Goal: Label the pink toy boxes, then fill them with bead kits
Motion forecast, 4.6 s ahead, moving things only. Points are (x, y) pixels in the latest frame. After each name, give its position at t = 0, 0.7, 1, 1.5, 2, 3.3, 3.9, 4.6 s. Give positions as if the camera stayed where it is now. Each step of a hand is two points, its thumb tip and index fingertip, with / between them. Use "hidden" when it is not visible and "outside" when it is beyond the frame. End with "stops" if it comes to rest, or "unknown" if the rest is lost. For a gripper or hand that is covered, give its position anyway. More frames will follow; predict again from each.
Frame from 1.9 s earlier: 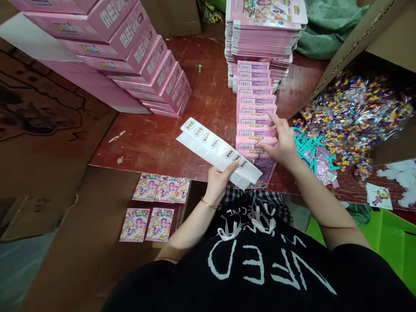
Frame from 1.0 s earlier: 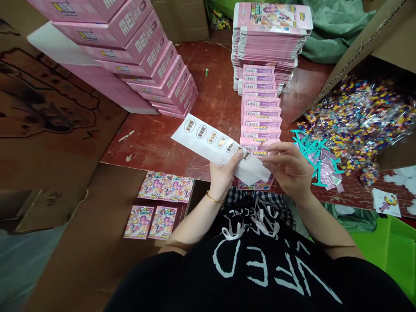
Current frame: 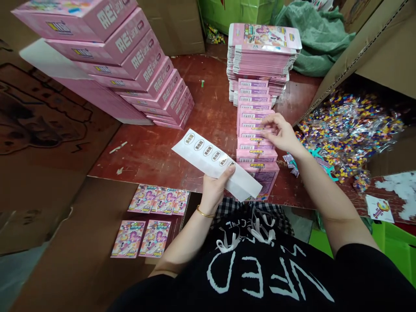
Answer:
white sticker backing strip: (216, 164) (225, 168) (227, 165) (225, 167) (229, 172) (218, 168) (232, 166) (235, 175)
left hand: (233, 166)/(229, 162) (241, 171)/(237, 168) (238, 166)/(236, 164) (234, 161)/(230, 156) (229, 157)/(229, 154) (217, 150)/(216, 148) (232, 158)/(232, 156) (229, 153)/(226, 152)
right hand: (258, 136)/(260, 126) (248, 160)/(254, 158) (245, 174)/(252, 178) (247, 170)/(247, 168) (247, 173)/(247, 166) (256, 113)/(256, 108) (237, 166)/(247, 173) (239, 163)/(237, 145)

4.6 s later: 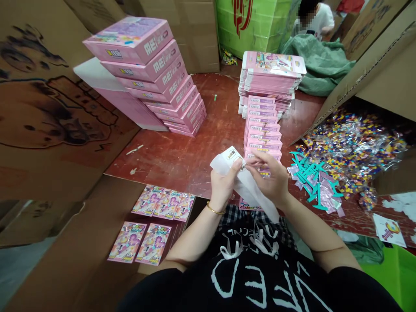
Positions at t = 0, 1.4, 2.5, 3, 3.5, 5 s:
white sticker backing strip: (244, 180) (223, 176) (228, 183) (229, 188) (232, 183) (182, 154)
left hand: (239, 160)/(236, 159) (211, 145)/(212, 151) (223, 163)/(224, 162) (220, 163)/(224, 165) (226, 165)/(230, 164) (182, 154)/(172, 158)
right hand: (249, 170)/(248, 153) (262, 109)/(263, 109) (233, 169)/(230, 162) (233, 173)/(225, 168) (229, 164)/(246, 133) (221, 136)/(231, 100)

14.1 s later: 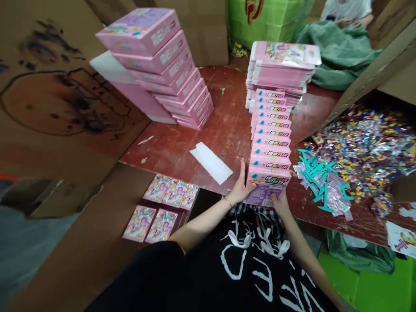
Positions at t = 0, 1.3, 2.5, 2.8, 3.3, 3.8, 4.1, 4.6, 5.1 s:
white sheet of round gold stickers: hidden (238, 186) (212, 166) (212, 166) (216, 162) (220, 157) (220, 159) (226, 157) (222, 161)
left hand: (253, 184)/(241, 161) (231, 200)/(235, 180) (241, 175)/(230, 165) (239, 175)/(231, 162) (247, 171)/(236, 160) (249, 172)/(241, 160) (250, 172)/(244, 162) (251, 168)/(243, 160) (249, 169)/(245, 164)
right hand: (272, 194)/(277, 180) (254, 199)/(259, 176) (263, 194)/(264, 194) (265, 187)/(265, 194) (275, 186)/(273, 187) (263, 179)/(274, 153) (265, 181)/(279, 152) (265, 179)/(276, 158) (263, 179)/(274, 160)

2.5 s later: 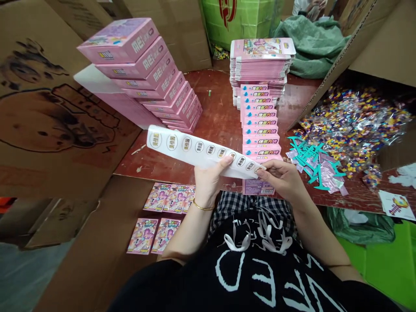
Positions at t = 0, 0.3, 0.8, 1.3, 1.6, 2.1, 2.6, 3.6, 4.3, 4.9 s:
white sheet of round gold stickers: (205, 153) (204, 153) (208, 149) (211, 145) (212, 148) (217, 145) (214, 149) (235, 167) (231, 163) (232, 159)
left hand: (233, 158)/(222, 152) (230, 157)/(223, 150) (238, 154)/(227, 147) (241, 156)/(233, 147) (242, 156)/(236, 148) (242, 151)/(235, 147) (241, 153)/(237, 150) (249, 176)/(245, 169) (247, 170)/(243, 165) (241, 159)/(239, 157)
right hand: (256, 172)/(257, 174) (257, 165)/(259, 174) (265, 163)/(264, 164) (254, 159)/(262, 136) (256, 160)/(267, 134) (257, 160)/(265, 140) (255, 160)/(264, 143) (268, 157)/(275, 135) (266, 142)/(266, 144) (263, 150)/(267, 138)

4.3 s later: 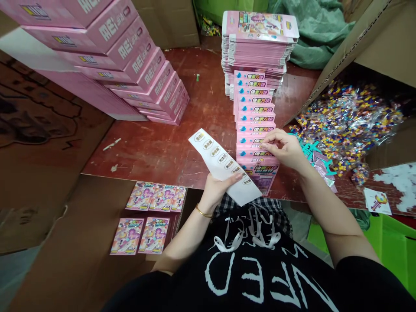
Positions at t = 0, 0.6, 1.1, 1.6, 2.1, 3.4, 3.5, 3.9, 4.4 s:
white sheet of round gold stickers: (224, 166) (226, 163) (222, 156) (225, 158) (216, 157) (218, 158) (216, 156) (218, 156) (221, 158)
left hand: (241, 176)/(237, 168) (236, 165)/(233, 160) (236, 159)/(229, 153) (236, 160)/(231, 154) (227, 157)/(222, 152) (225, 157)/(222, 153) (225, 159)/(220, 153) (225, 153)/(217, 145) (223, 150)/(218, 147)
right hand: (263, 144)/(264, 146) (260, 154)/(266, 141) (259, 171)/(257, 170) (261, 162)/(267, 147) (256, 138)/(252, 120) (236, 167)/(240, 163) (236, 168)/(243, 165) (242, 161)/(240, 161) (239, 162)/(235, 151)

